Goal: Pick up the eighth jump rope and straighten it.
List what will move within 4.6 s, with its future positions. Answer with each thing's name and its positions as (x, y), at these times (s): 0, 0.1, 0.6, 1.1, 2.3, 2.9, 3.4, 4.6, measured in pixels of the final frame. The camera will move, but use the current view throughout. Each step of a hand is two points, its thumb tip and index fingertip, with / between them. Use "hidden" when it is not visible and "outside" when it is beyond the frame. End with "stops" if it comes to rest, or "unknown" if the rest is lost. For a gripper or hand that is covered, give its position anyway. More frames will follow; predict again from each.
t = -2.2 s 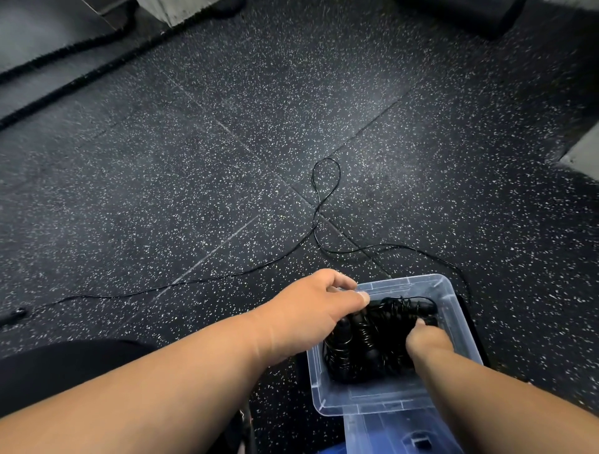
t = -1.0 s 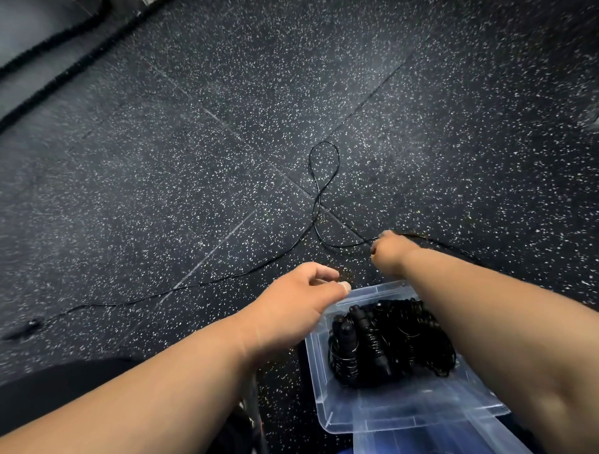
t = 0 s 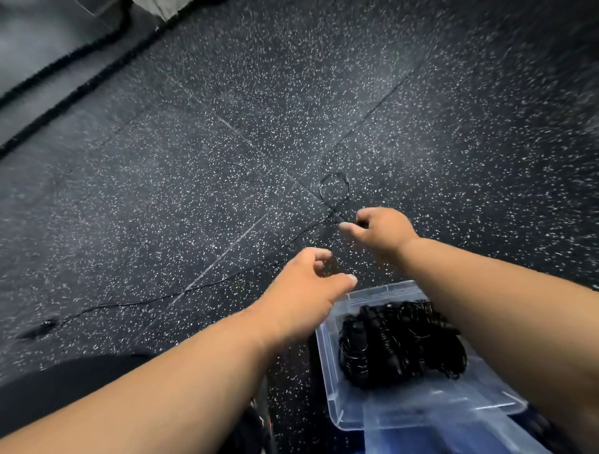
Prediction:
black jump rope with foam handles: (333, 213) (324, 230) outside hidden hidden hidden hidden hidden
left hand: (354, 274)/(335, 248) (344, 278)/(310, 232) (414, 352)/(380, 273) (188, 394)/outside outside unknown
right hand: (341, 224)/(364, 234) (334, 217)/(358, 237) (213, 257)/(216, 391) outside/(458, 432) unknown

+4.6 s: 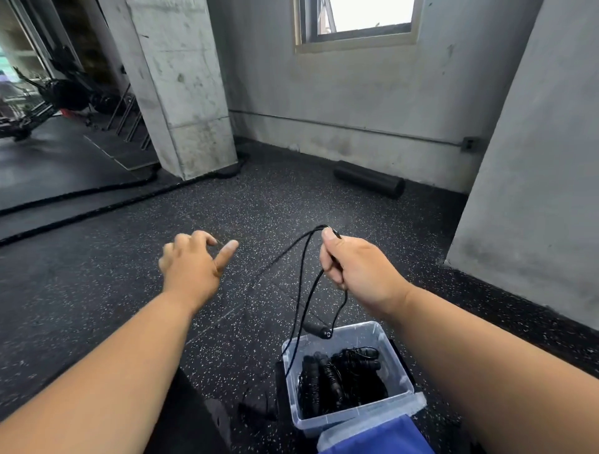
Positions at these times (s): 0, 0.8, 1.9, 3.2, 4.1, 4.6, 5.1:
black jump rope with foam handles: (309, 286) (312, 292) (275, 302) (288, 321) (289, 356) (309, 338) (316, 336)
left hand: (235, 240)/(215, 248) (325, 311)/(326, 304) (272, 230)/(285, 227) (275, 264)/(280, 269) (251, 271)/(260, 275) (319, 345)/(320, 330) (326, 326)/(322, 325)
right hand: (324, 229)/(320, 268) (309, 235)/(288, 241) (279, 367)/(258, 371) (282, 307)/(268, 323) (283, 303)/(274, 321) (303, 256)/(284, 273) (316, 245)/(294, 262)

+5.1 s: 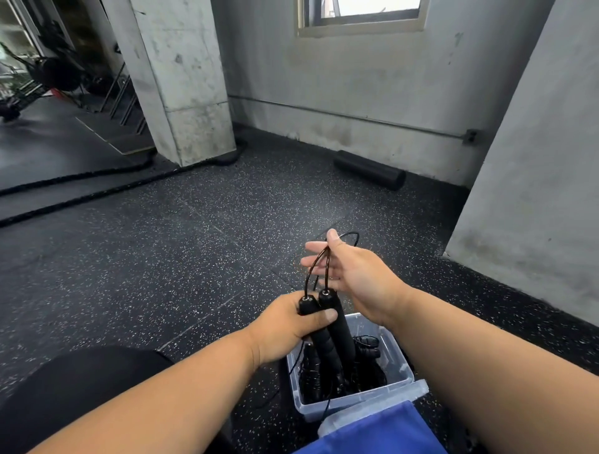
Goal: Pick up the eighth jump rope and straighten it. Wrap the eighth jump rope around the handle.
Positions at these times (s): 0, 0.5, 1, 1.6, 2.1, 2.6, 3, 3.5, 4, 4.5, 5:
black jump rope with foam handles: (328, 323) (304, 292) (302, 301) (307, 315) (298, 263) (268, 237) (291, 312) (336, 302) (261, 241) (332, 340) (286, 282)
left hand: (337, 313)/(332, 312) (306, 279)/(313, 290) (304, 285)/(307, 287) (312, 352)/(299, 331) (315, 299)/(307, 286) (291, 261)/(282, 259) (287, 354)/(277, 315) (332, 357)/(328, 304) (288, 262)/(271, 257) (313, 379)/(324, 329) (299, 315)/(282, 259)
right hand: (329, 232)/(305, 248) (298, 321)/(307, 311) (309, 334)/(317, 316) (328, 312)/(323, 297) (317, 282)/(323, 227) (285, 319)/(312, 326) (308, 306)/(327, 299) (326, 295)/(324, 296) (302, 290)/(300, 301) (310, 310)/(327, 301) (298, 319)/(308, 323)

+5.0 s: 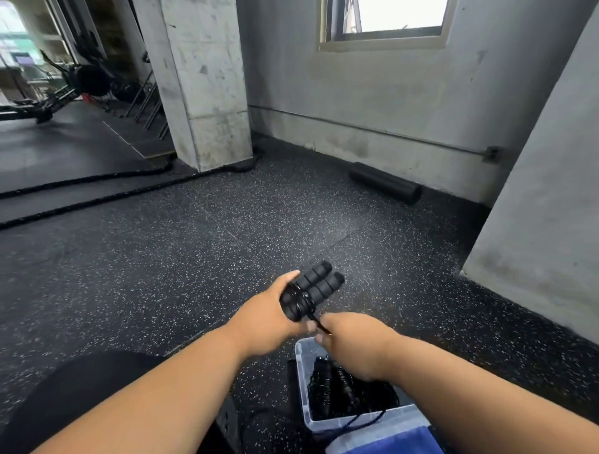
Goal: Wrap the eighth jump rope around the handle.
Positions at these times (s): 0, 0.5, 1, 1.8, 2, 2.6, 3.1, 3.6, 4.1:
black jump rope with foam handles: (305, 294) (345, 350) (311, 288) (339, 320) (332, 310) (301, 314) (339, 357) (324, 309) (304, 333)
left hand: (318, 329)/(301, 270) (329, 392)/(342, 334) (323, 327)/(302, 270) (339, 371)/(341, 307) (341, 354)/(333, 294) (297, 349)/(302, 301) (319, 399)/(340, 343) (338, 354)/(325, 286) (297, 367)/(311, 320)
right hand: (316, 333)/(326, 338) (336, 321)/(353, 317) (323, 312)/(334, 333) (359, 316)/(349, 316) (342, 316)/(349, 329) (322, 338)/(331, 341) (324, 316)/(346, 319) (347, 326)/(340, 341) (328, 343)/(339, 345)

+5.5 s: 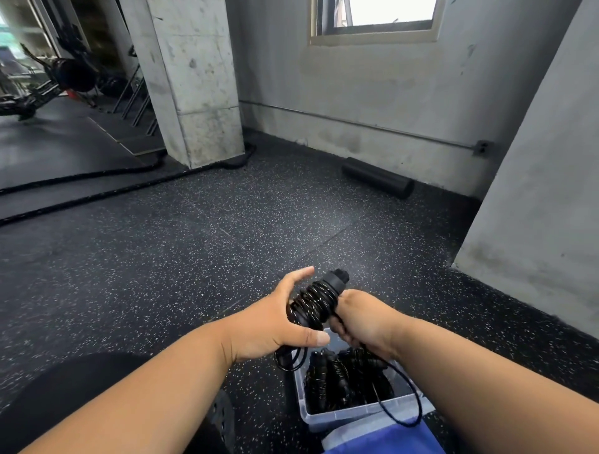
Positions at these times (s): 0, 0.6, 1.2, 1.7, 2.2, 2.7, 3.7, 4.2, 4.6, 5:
black jump rope with foam handles: (312, 307) (287, 280) (301, 287) (290, 284) (293, 281) (293, 279) (284, 279) (278, 271) (269, 270) (282, 270)
left hand: (327, 341)/(318, 271) (306, 290)/(298, 270) (320, 289)/(309, 282) (311, 282)/(292, 268) (310, 279)/(299, 271) (308, 274)/(304, 273) (308, 282)/(277, 264) (303, 271)/(269, 254) (294, 271)/(260, 252) (304, 280)/(273, 249)
right hand: (336, 308)/(331, 318) (334, 295)/(334, 320) (319, 292)/(326, 311) (305, 328)/(304, 316) (307, 324)/(304, 303) (307, 315)/(322, 305) (308, 316)/(310, 326) (305, 318)/(308, 323) (312, 310)/(318, 317) (334, 300)/(347, 300)

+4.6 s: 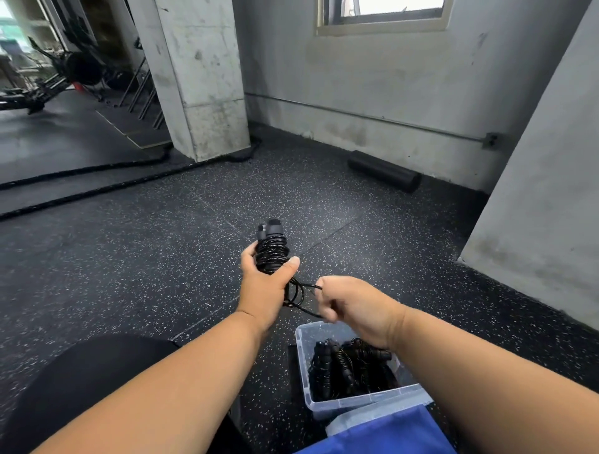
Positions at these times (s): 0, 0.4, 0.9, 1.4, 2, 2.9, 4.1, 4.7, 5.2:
black jump rope with foam handles: (275, 258) (288, 258) (312, 277) (311, 287) (321, 284) (327, 284) (321, 285) (333, 294) (336, 319)
left hand: (300, 260)/(266, 242) (309, 269)/(278, 239) (320, 278)/(338, 281) (312, 267)/(344, 286) (333, 289)/(322, 259) (334, 290)/(327, 271) (319, 264)/(309, 264) (336, 276)/(330, 274) (338, 282)/(338, 294)
right hand: (317, 297)/(323, 304) (339, 288)/(352, 287) (338, 268)/(332, 264) (327, 270)/(334, 261) (333, 271)/(337, 281) (338, 264)/(348, 279) (341, 277)/(331, 268) (352, 283)/(348, 282) (351, 298)/(345, 295)

